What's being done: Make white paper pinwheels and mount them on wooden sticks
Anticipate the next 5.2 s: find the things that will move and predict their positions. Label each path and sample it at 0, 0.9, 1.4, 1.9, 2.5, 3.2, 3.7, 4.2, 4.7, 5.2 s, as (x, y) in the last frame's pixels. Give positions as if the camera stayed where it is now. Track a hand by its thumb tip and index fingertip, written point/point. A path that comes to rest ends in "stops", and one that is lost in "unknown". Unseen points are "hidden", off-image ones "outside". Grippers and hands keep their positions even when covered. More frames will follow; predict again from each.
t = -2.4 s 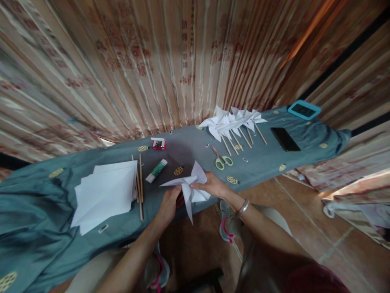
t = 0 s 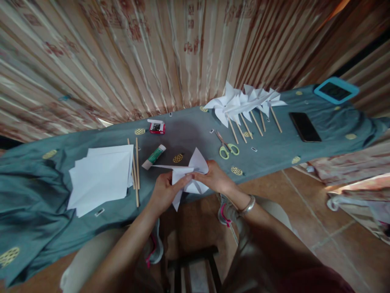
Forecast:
white paper pinwheel: (188, 173) (187, 175) (188, 175) (187, 174) (187, 175) (199, 157) (190, 149) (173, 130) (163, 126) (163, 126)
wooden stick: hidden hidden hidden hidden hidden (179, 180) (170, 176) (162, 172) (162, 166) (164, 163)
left hand: (190, 176)/(190, 180) (190, 179)/(188, 183) (190, 179)/(190, 180) (191, 178)/(190, 183) (190, 179)/(189, 183) (183, 187)/(182, 179) (173, 182)/(171, 175) (166, 171)/(165, 165) (166, 166)/(163, 160) (165, 166)/(163, 160)
right hand: (186, 174)/(193, 178) (186, 175)/(193, 180) (187, 177)/(193, 180) (186, 177)/(187, 176) (184, 178)/(188, 178) (201, 161)/(199, 157) (199, 149)/(193, 143) (212, 129)/(205, 125) (197, 143)/(190, 137) (203, 140)/(185, 155)

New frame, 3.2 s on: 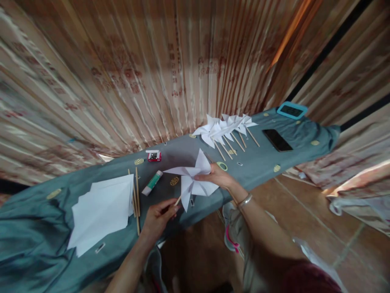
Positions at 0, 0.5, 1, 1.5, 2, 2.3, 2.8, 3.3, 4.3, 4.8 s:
white paper pinwheel: (193, 177) (184, 171) (169, 158) (161, 156) (161, 155) (166, 177) (168, 175) (165, 177) stops
wooden stick: (178, 201) (169, 198) (162, 194) (162, 189) (163, 187) (166, 198) (168, 195) (165, 196) (164, 198) (164, 200)
left hand: (182, 206)/(181, 200) (173, 202)/(171, 198) (166, 192)/(164, 188) (165, 189)/(162, 184) (164, 188)/(162, 184) (166, 190)/(163, 186) (170, 189)/(166, 186) (168, 190)/(164, 190) (167, 192)/(164, 192) (166, 193)/(163, 193)
right hand: (194, 180)/(193, 177) (191, 171)/(186, 166) (200, 153)/(195, 150) (189, 165)/(183, 161) (193, 163)/(181, 177) (199, 159)/(193, 154) (187, 169)/(181, 171) (190, 198)/(186, 197) (194, 188)/(189, 189) (193, 190)/(190, 193)

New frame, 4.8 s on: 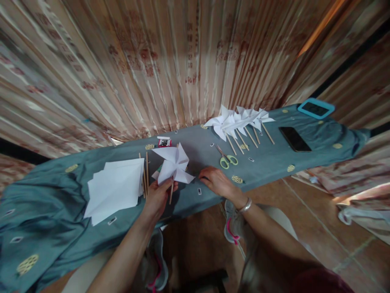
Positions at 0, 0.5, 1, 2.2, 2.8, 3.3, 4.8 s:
white paper pinwheel: (175, 165) (180, 164) (185, 164) (183, 174) (184, 177) (185, 176) (188, 179)
wooden stick: (172, 185) (177, 186) (182, 182) (171, 157) (171, 158) (171, 157) (172, 162)
left hand: (176, 178)/(172, 178) (181, 179)/(177, 178) (184, 179)/(181, 175) (185, 176)/(181, 174) (187, 178)/(183, 176) (187, 180)/(184, 177) (189, 182)/(187, 175)
right hand: (200, 179)/(198, 182) (196, 169)/(196, 167) (197, 165)/(198, 164) (191, 176)/(190, 176) (189, 177)/(187, 179) (189, 178)/(188, 174) (189, 180)/(191, 162)

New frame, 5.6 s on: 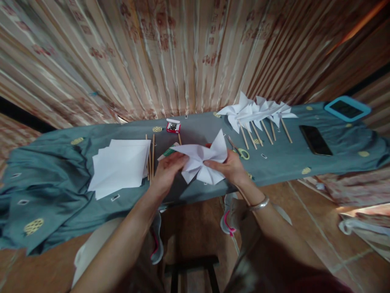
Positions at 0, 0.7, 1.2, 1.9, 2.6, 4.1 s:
white paper pinwheel: (202, 163) (236, 153) (248, 151) (254, 151) (231, 194) (201, 208)
wooden stick: (180, 142) (184, 157) (190, 160) (198, 172) (194, 156) (204, 163)
left hand: (190, 158)/(190, 156) (185, 157)/(184, 148) (188, 159)/(192, 156) (198, 170)/(203, 172) (205, 137)/(202, 143) (209, 168)/(209, 166)
right hand: (205, 163)/(207, 149) (237, 152)/(235, 146) (249, 151)/(246, 145) (254, 150)/(252, 145) (235, 201)/(219, 176) (219, 201)/(211, 184)

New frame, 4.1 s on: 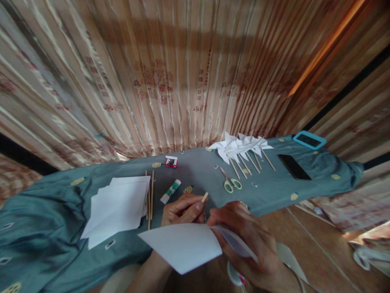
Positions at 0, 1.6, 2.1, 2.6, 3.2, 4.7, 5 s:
white paper pinwheel: (204, 243) (216, 224) (200, 200) (197, 197) (199, 197) (200, 194) (200, 194)
wooden stick: (203, 200) (208, 209) hidden hidden hidden hidden hidden
left hand: (208, 205)/(207, 202) (206, 213)/(202, 209) (200, 205)/(200, 207) (196, 201)/(197, 204) (195, 199)/(197, 204) (189, 187)/(193, 194) (204, 199)/(200, 195)
right hand: (219, 236)/(210, 220) (220, 218)/(215, 203) (202, 201)/(203, 194) (199, 197)/(199, 191) (201, 197)/(202, 199) (202, 195)/(201, 195) (201, 194)/(200, 194)

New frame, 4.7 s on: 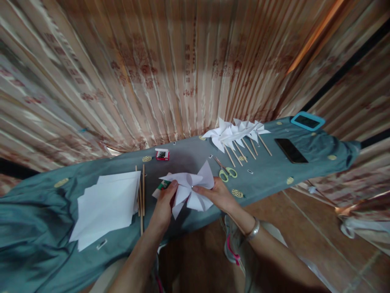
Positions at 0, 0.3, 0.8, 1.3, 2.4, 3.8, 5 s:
white paper pinwheel: (191, 187) (191, 187) (194, 186) (195, 185) (197, 189) (185, 197) (183, 196)
left hand: (178, 182)/(184, 188) (195, 192)/(192, 188) (193, 188)/(193, 188) (195, 187)/(195, 187) (189, 185)/(193, 195) (183, 199)/(183, 211) (181, 198)/(186, 200)
right hand: (193, 188)/(192, 189) (192, 188)/(192, 187) (195, 189)/(195, 186) (197, 187)/(198, 188) (199, 189)/(199, 190) (184, 197)/(189, 199) (183, 196)/(187, 198)

